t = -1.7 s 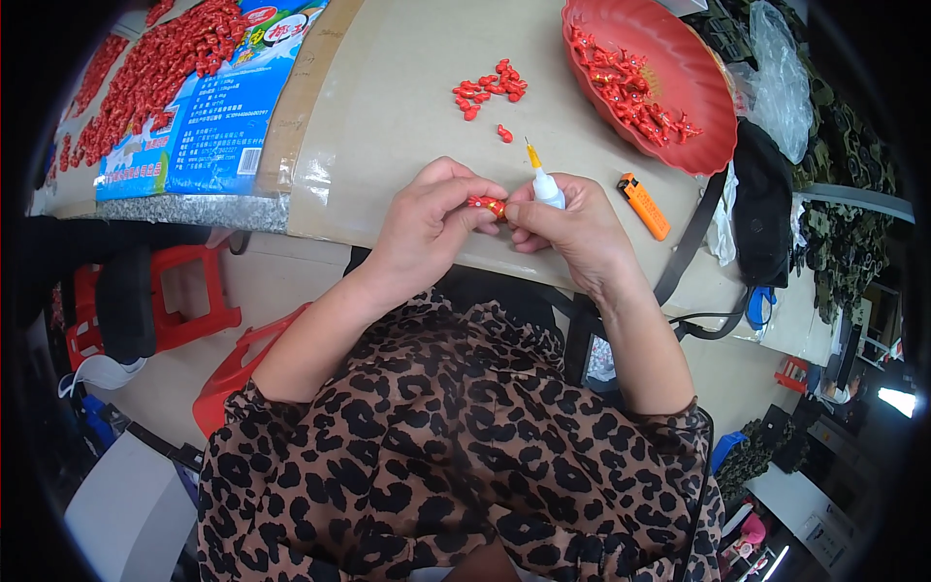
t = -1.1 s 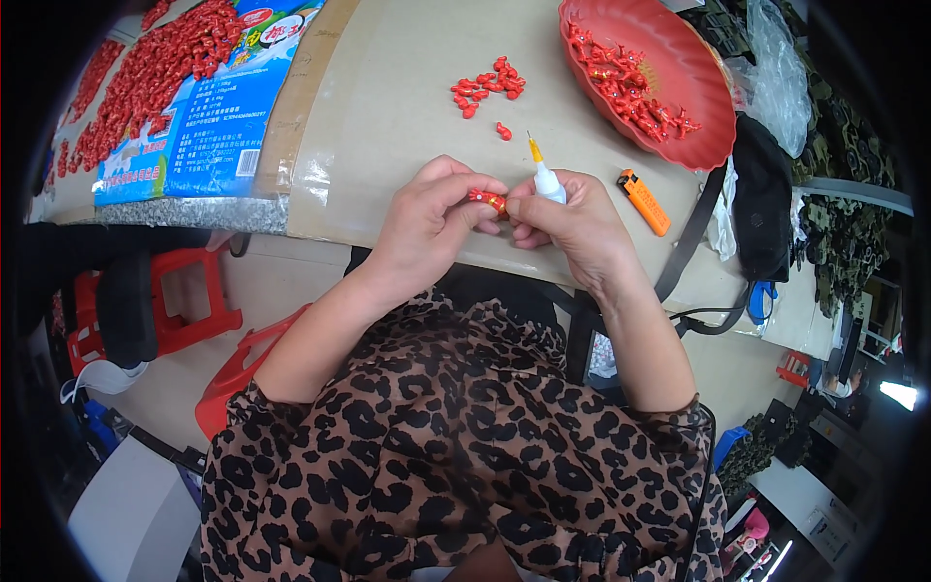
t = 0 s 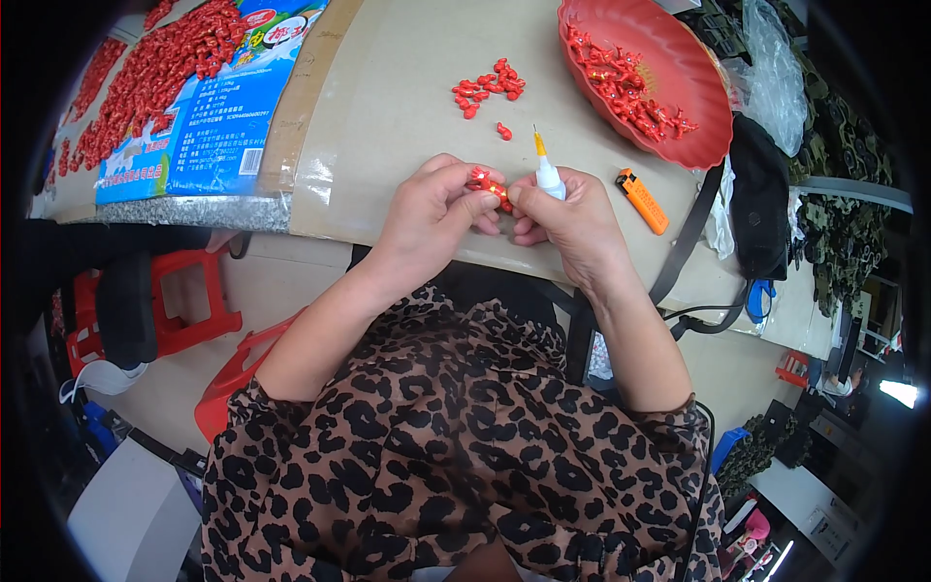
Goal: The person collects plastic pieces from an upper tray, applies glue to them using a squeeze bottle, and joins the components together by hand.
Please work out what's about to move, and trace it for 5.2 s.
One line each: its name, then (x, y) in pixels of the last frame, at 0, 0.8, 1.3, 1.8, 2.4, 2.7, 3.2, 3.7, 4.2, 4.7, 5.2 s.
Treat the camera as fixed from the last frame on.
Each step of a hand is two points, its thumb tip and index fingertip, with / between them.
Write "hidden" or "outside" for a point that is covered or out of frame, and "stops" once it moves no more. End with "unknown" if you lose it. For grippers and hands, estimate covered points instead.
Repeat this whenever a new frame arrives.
white glue bottle with yellow nozzle: (550, 179) (553, 179) (549, 181) (549, 180) (548, 179) (549, 178) (556, 182) (549, 183) (556, 178) (553, 177) (564, 205)
left hand: (492, 196)/(503, 184) (492, 189)/(504, 184) (492, 190)/(504, 185) (492, 188)/(503, 184) (490, 187)/(502, 182) (491, 189)/(503, 181) (489, 198)/(507, 181) (487, 200)/(505, 182) (492, 191)/(505, 179) (494, 189)/(508, 181) (503, 180)/(525, 173)
right hand: (515, 191)/(513, 197) (520, 190)/(515, 194) (511, 189)/(512, 192) (511, 188)/(512, 191) (511, 185)/(512, 188) (512, 187)/(512, 190) (519, 193)/(516, 195) (516, 196)/(513, 198) (524, 191)/(519, 193) (520, 190)/(515, 194) (522, 214)/(522, 207)

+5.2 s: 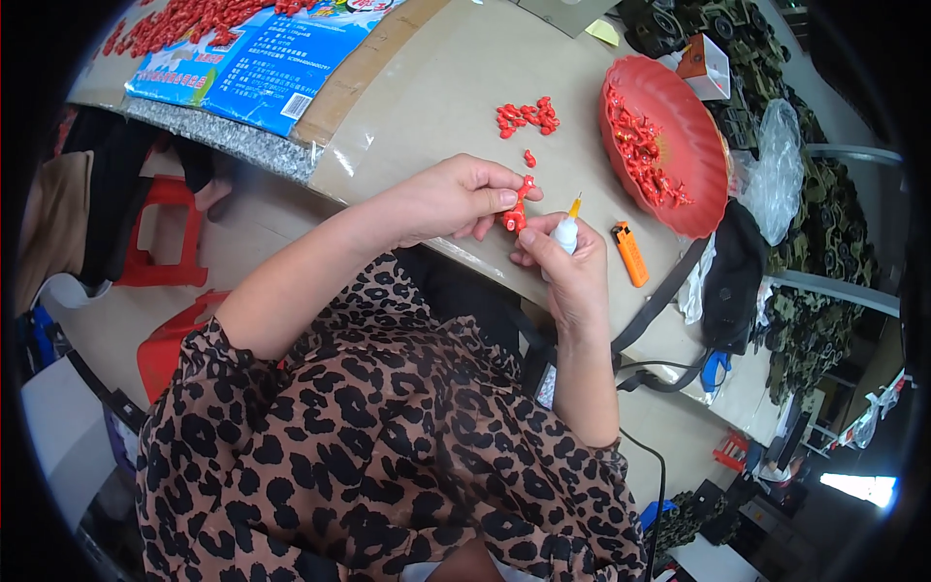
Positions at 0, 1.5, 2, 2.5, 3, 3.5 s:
white glue bottle with yellow nozzle: (564, 236) (562, 214) (562, 212) (584, 256) (583, 261) (587, 248)
left hand: (516, 200)/(536, 201) (518, 202)/(517, 214) (514, 199)/(518, 207) (633, 152)/(629, 132) outside outside
right hand: (525, 234)/(526, 229) (532, 214)/(526, 219) (533, 208)/(525, 213) (554, 238)/(552, 231) (554, 244)/(555, 240) (563, 236)/(562, 226)

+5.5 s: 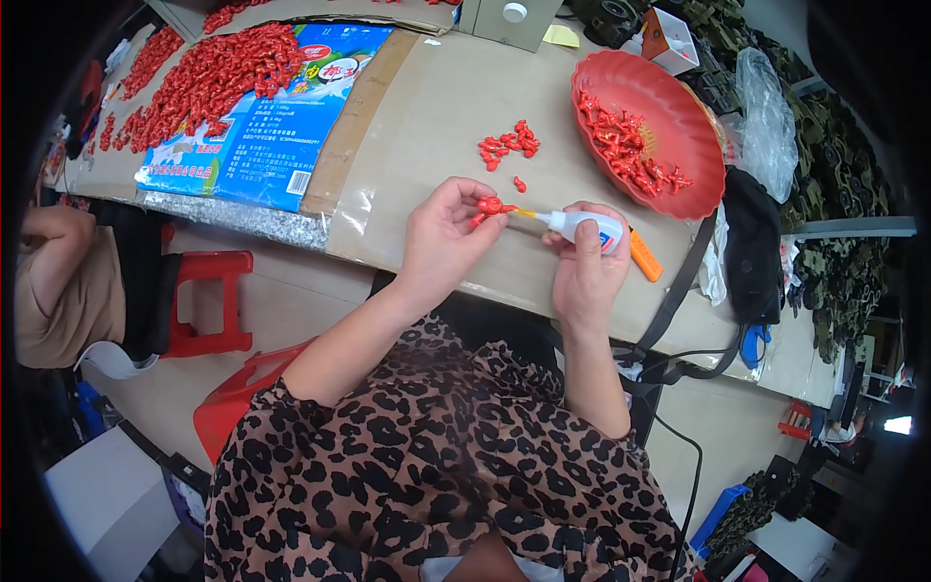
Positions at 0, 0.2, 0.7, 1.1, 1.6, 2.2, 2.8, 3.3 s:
right hand: (591, 221)/(590, 207) (583, 230)/(591, 214) (575, 230)/(586, 217) (574, 230)/(585, 215) (573, 228)/(585, 216) (579, 228)/(586, 217) (625, 213)/(607, 204) (611, 204)/(594, 198)

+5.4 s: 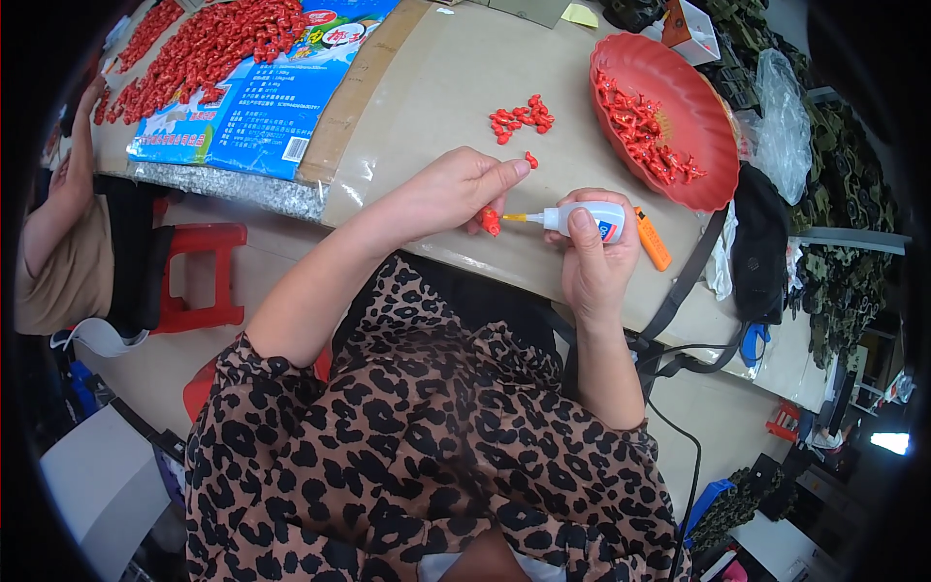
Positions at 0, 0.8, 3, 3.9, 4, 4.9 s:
white glue bottle with yellow nozzle: (585, 220) (598, 210) (601, 231) (601, 234) (605, 232) (583, 192)
red and gold plastic figurine: (490, 218) (505, 189) hidden (507, 200) (512, 197) (534, 203)
left hand: (532, 166)/(496, 218) (511, 162)/(518, 187) unknown
right hand: (583, 214)/(586, 200) (622, 202)/(607, 194) (589, 222)/(609, 209) (588, 226)/(608, 214) (594, 223)/(612, 213) (613, 179)/(584, 175)

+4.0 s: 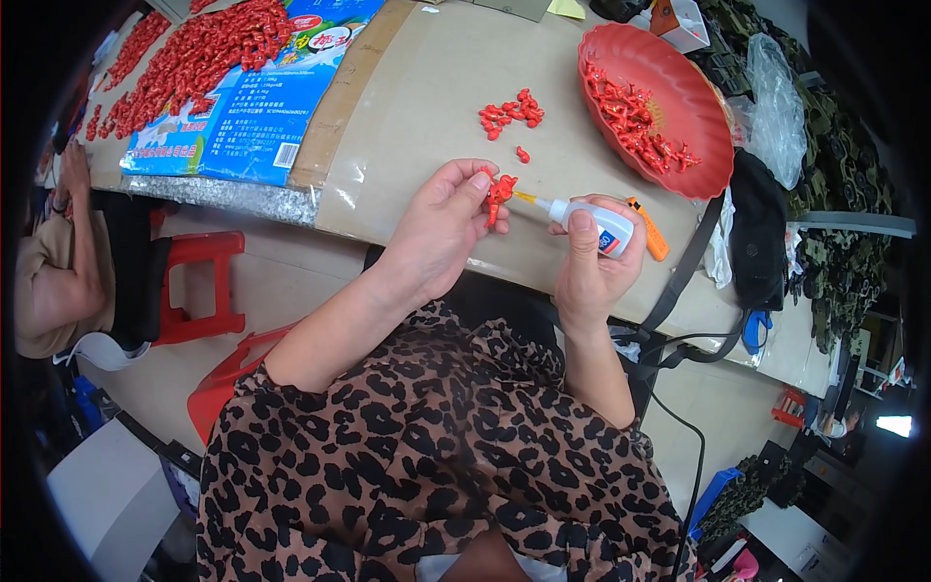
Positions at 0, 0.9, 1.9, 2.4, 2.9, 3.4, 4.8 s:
white glue bottle with yellow nozzle: (594, 224) (570, 185) (573, 191) (584, 206) (582, 218) (594, 218) (578, 203)
red and gold plastic figurine: (498, 195) (521, 199) (476, 177) (480, 185) stops
small red plastic limb piece: (522, 154) (522, 154) (522, 154) (522, 154) (522, 154) (522, 154) (542, 175)
left hand: (484, 174)/(497, 175) (509, 174)/(522, 169) (473, 182)/(487, 173) (481, 179)/(502, 157) (482, 185)/(502, 157) (480, 185)/(500, 156) (480, 185)/(492, 172)
right hand: (581, 216)/(600, 204) (600, 170)/(570, 168) (607, 182)/(583, 172) (598, 198)/(589, 188) (573, 210)/(587, 197) (572, 213)/(596, 199) (551, 180)/(546, 174)

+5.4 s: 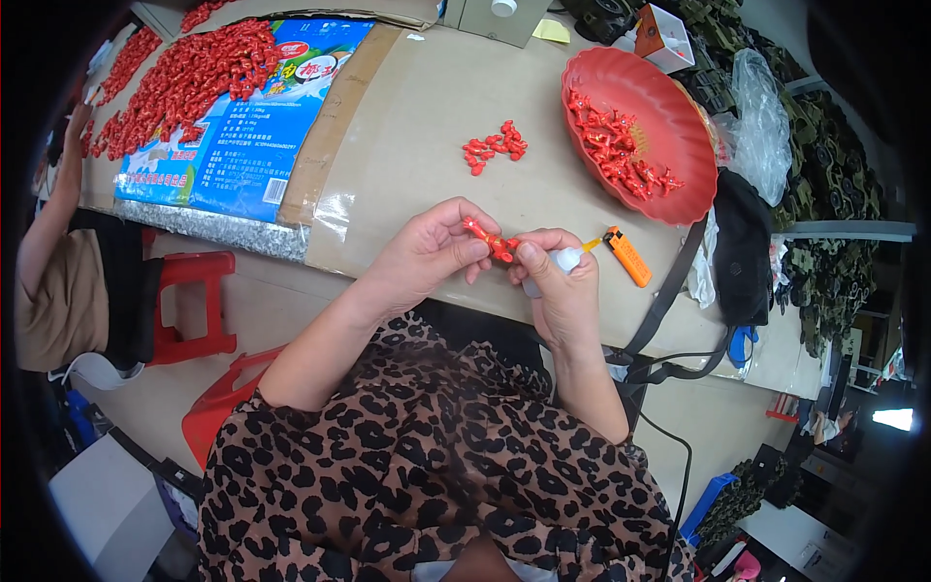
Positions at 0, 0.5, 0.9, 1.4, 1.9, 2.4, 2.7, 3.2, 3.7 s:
right hand: (528, 248)/(524, 243) (522, 253)/(521, 254) (524, 254)/(522, 258) (526, 252)/(526, 259) (529, 253)/(528, 261) (524, 254)/(521, 261) (521, 258)/(522, 264) (519, 256)/(517, 255) (521, 249)/(519, 249)

